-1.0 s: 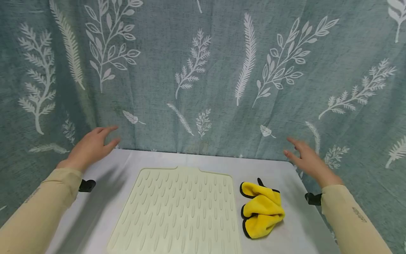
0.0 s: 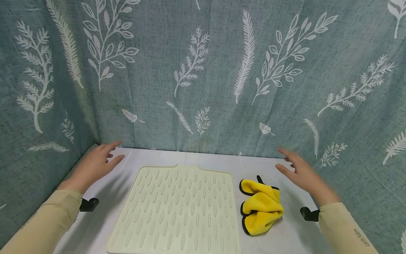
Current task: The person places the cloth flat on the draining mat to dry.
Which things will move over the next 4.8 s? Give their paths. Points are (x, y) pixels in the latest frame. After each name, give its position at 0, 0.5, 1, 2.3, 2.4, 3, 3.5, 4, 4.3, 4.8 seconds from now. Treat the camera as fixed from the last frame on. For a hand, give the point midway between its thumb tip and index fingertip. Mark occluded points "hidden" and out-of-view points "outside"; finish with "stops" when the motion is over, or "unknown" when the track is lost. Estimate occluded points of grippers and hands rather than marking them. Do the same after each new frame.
yellow cloth with black trim: (261, 206) (261, 206) (261, 206) (260, 205) (260, 205) (246, 184) (217, 181) (186, 197) stops
left hand: (119, 149) (121, 162) (124, 177) (121, 201) (121, 201) (122, 201) (122, 202) (122, 202) (127, 197) (156, 200)
right hand: (271, 157) (265, 169) (260, 180) (260, 198) (259, 196) (247, 174) (214, 167) (182, 179) (197, 177) (207, 200)

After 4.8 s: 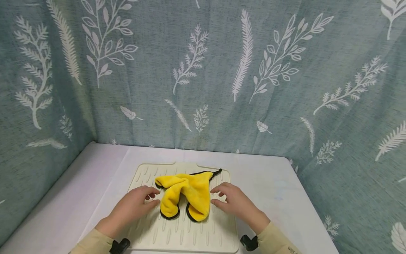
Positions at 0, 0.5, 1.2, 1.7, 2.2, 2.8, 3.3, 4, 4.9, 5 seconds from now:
yellow cloth with black trim: (186, 192) (186, 192) (185, 206) (186, 210) (186, 210) (186, 210) (181, 198) stops
left hand: (155, 197) (159, 206) (138, 198) (148, 178) (155, 177) (156, 181) (152, 164) (147, 165) (138, 218) (137, 220)
right hand: (205, 197) (198, 214) (212, 204) (214, 181) (212, 178) (212, 185) (214, 170) (212, 169) (210, 226) (209, 228)

